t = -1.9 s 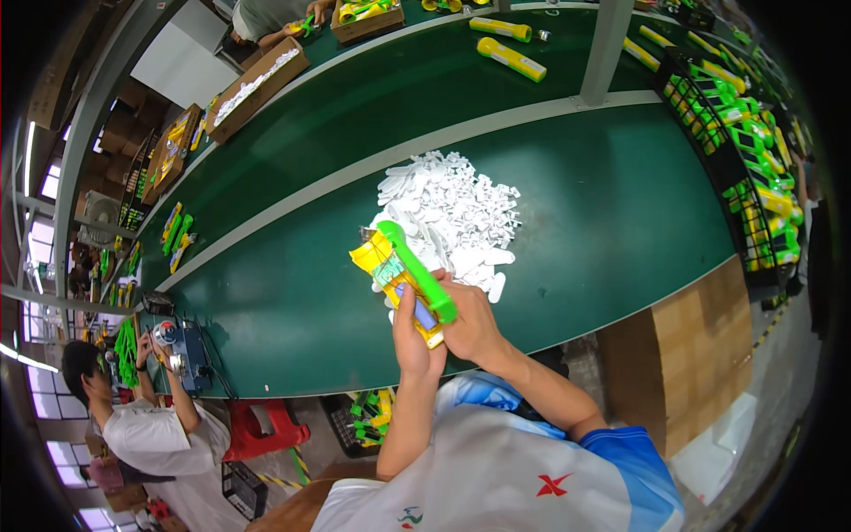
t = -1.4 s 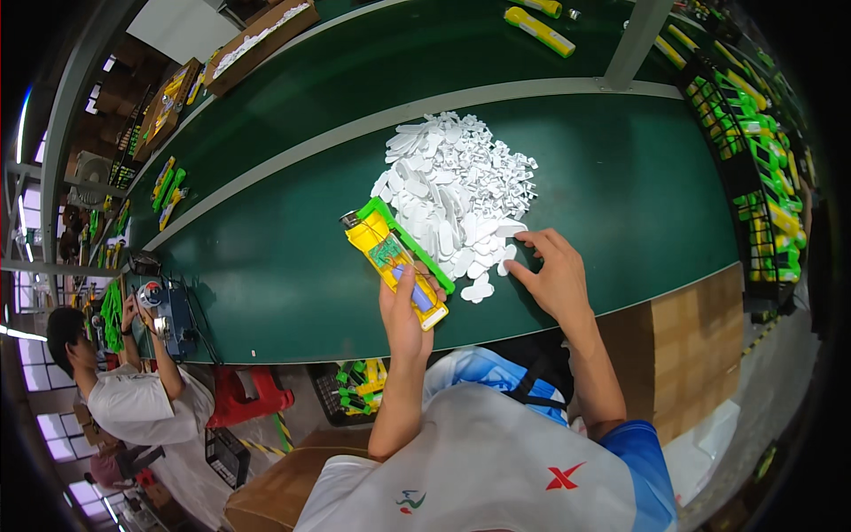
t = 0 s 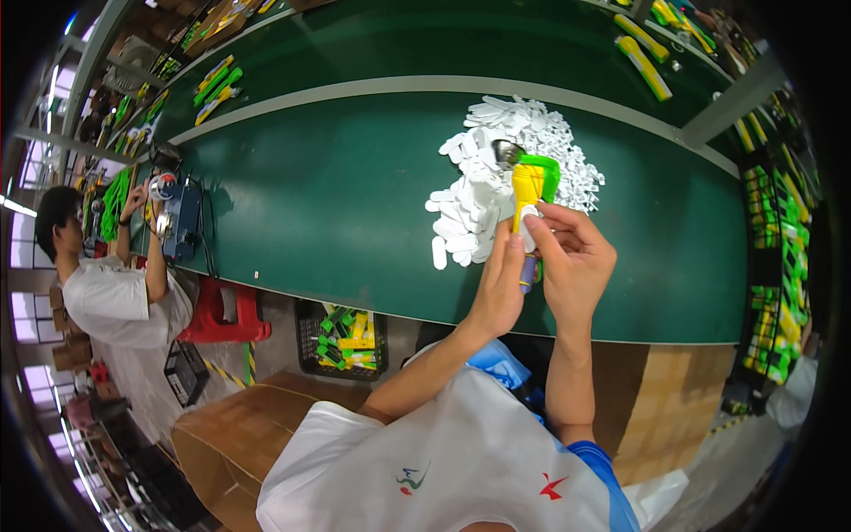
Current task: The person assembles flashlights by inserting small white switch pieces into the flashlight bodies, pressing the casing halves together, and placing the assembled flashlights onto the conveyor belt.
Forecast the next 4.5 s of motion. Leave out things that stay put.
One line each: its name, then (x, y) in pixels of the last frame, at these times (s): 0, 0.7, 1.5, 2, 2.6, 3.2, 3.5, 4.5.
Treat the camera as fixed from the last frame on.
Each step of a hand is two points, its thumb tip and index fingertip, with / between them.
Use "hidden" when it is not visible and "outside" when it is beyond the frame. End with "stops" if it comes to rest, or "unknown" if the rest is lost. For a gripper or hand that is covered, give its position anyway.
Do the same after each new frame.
yellow flashlight casing half with reflector: (527, 213) (521, 228) (511, 232) (494, 223) (497, 228) (500, 215) (506, 216) (489, 246)
green flashlight casing half: (547, 193) (546, 217) (545, 220) (529, 214) (536, 214) (536, 217) (540, 220) (512, 249)
white oval plastic piece: (528, 226) (506, 220) (491, 221) (484, 223) (480, 221) (509, 236) (518, 241) (506, 277)
left hand: (510, 233)/(529, 212) (493, 227)/(532, 235) (500, 219)/(516, 205) (492, 217)/(501, 198) (477, 218)/(499, 199) (516, 227)/(511, 199) (524, 232)/(517, 206) (523, 231)/(491, 172)
right hand: (532, 221)/(539, 210) (551, 237)/(568, 201) (545, 249)/(550, 220) (530, 251)/(535, 222) (543, 254)/(547, 217) (533, 275)/(540, 228) (534, 278)/(539, 230) (515, 296)/(518, 252)

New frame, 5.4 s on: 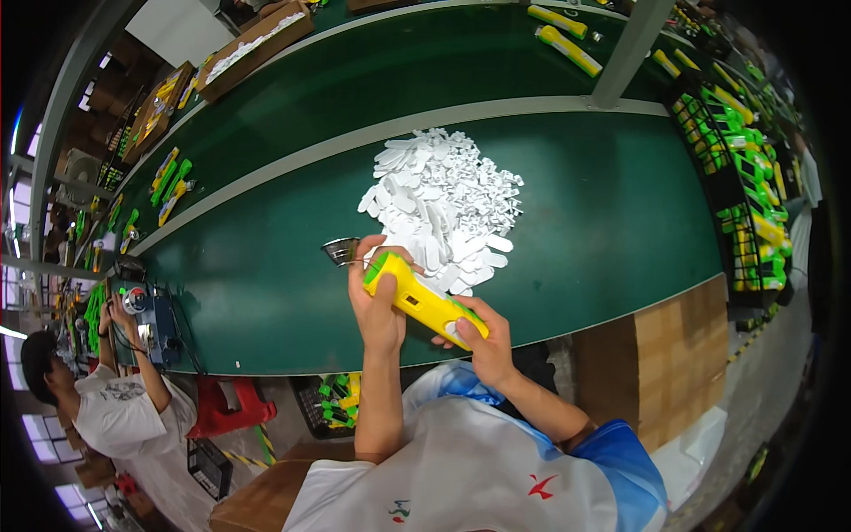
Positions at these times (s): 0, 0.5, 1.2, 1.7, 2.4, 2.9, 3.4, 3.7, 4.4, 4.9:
yellow flashlight casing half with reflector: (423, 303) (416, 304) (424, 309) (432, 302) (438, 305) (410, 300) (412, 315) (425, 313) (500, 308) (484, 316)
green flashlight casing half: (432, 289) (390, 250) (405, 250) (411, 246) (420, 268) (387, 248) (419, 268) (439, 280) (482, 306) (464, 313)
white oval plastic piece: hidden hidden hidden (415, 286) (425, 296) hidden hidden hidden (495, 302) (475, 312)
small white switch piece: hidden hidden (453, 299) (442, 288) (449, 292) (413, 293) hidden hidden hidden hidden
small white switch piece: hidden hidden (443, 307) (481, 353) hidden hidden (480, 378) (532, 233) (538, 214) (538, 214)
left hand: (390, 271)/(385, 242) (405, 290)/(427, 269) (398, 291)/(442, 274) (410, 283)/(453, 285) (430, 287)/(454, 287) (384, 288)/(422, 268) (406, 286)/(424, 272) (420, 281)/(440, 273) (387, 267)/(402, 258) (403, 267)/(414, 241)
right hand: (458, 318)/(448, 300) (510, 238)/(513, 226) (462, 297)/(461, 286) (449, 292)/(446, 281) (447, 292)/(456, 272) (480, 376)/(484, 367) (497, 375)/(494, 365) (531, 257)/(533, 235) (507, 270)/(451, 284) (487, 278)/(447, 302)

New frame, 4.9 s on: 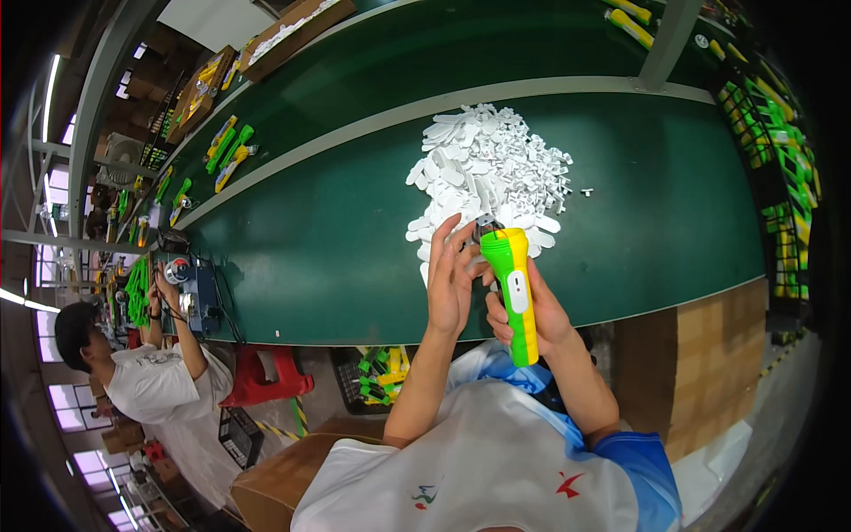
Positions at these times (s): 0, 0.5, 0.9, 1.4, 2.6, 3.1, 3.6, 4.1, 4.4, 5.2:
yellow flashlight casing half with reflector: (527, 293) (489, 310) (466, 268) (482, 242) (544, 22) (564, 23) stops
green flashlight casing half: (507, 293) (485, 310) (461, 276) (478, 252) hidden hidden hidden hidden hidden hidden
white oval plastic piece: (517, 291) (491, 305) (472, 278) (488, 249) hidden hidden hidden hidden hidden hidden
yellow flashlight casing half with reflector: (230, 169) (230, 169) (230, 169) (230, 169) (230, 169) (230, 169) (252, 158) (278, 167) (327, 231) (379, 261)
green flashlight casing half: hidden (241, 149) (241, 149) (241, 149) (241, 149) (241, 149) (241, 149) (268, 154) (295, 211) (347, 238)
left hand: (447, 244)/(458, 219) (459, 230)/(465, 216) (446, 246)/(436, 212) (434, 257)/(415, 222) (390, 269)/(382, 266) (326, 219)/(317, 212) (251, 172)/(231, 156) (284, 182)/(272, 176) (344, 234)/(321, 240) (360, 271)/(344, 269)
right hand: (530, 257)/(489, 280) (499, 276)/(469, 291) (457, 244)/(434, 257) (493, 262)/(471, 270) (547, 37)/(561, 28) (572, 61)/(577, 40) (649, 194)/(656, 191) (650, 196)/(652, 194) (598, 200)/(597, 197) (399, 322)/(391, 287)

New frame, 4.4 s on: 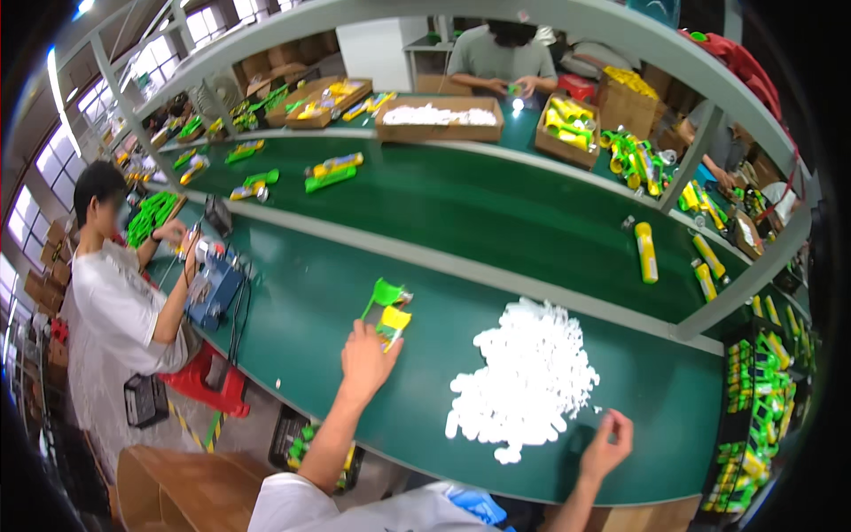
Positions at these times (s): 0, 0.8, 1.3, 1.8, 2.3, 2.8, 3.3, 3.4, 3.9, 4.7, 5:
yellow flashlight casing half with reflector: (390, 330) (426, 387) (427, 382) (428, 377) (462, 372) (575, 321) (602, 314) (603, 314) (597, 315) (567, 292) (557, 293)
green flashlight casing half: (378, 298) (419, 360) (479, 410) (479, 410) (504, 388) (625, 340) (628, 346) (630, 337) (622, 336) (613, 288) (604, 288)
white oval plastic piece: hidden hidden hidden hidden (571, 420) (622, 348) (618, 323) (618, 322) (600, 315) (568, 286) (557, 287)
left hand: (400, 340)/(377, 331) (398, 379)/(385, 369) (410, 396)/(396, 368) (433, 394)/(419, 388) (473, 383)/(473, 368) (579, 325)/(583, 319) (600, 327)/(606, 302) (602, 329)/(606, 301) (594, 321)/(605, 306) (562, 292)/(575, 280) (549, 294)/(567, 281)
right hand: (608, 418)/(609, 415) (410, 439)/(422, 412) (522, 441)/(526, 431) (564, 425)/(570, 416) (569, 425)/(573, 414) (622, 350)/(628, 335) (624, 329)/(629, 309) (622, 328)/(627, 308) (626, 334)/(635, 308) (606, 315)/(607, 294) (599, 316)/(601, 293)

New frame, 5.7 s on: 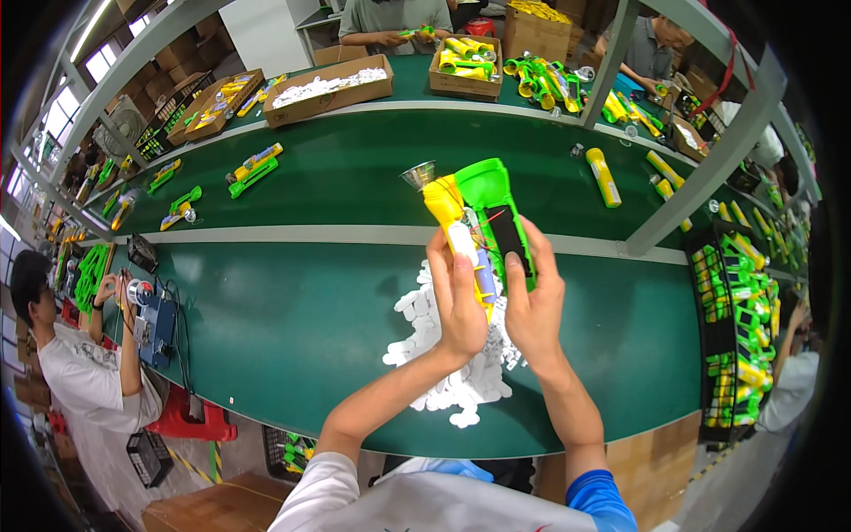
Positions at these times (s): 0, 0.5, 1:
yellow flashlight casing half with reflector: (461, 239) (441, 233) (441, 243)
green flashlight casing half: (501, 223) (473, 236) (492, 244)
white oval plastic piece: (461, 243) (457, 247) (462, 267)
left hand: (454, 255)/(458, 222) (452, 257)/(445, 225) (463, 276)/(448, 237)
right hand: (515, 255)/(518, 222) (482, 282)/(485, 237) (493, 299)/(501, 259)

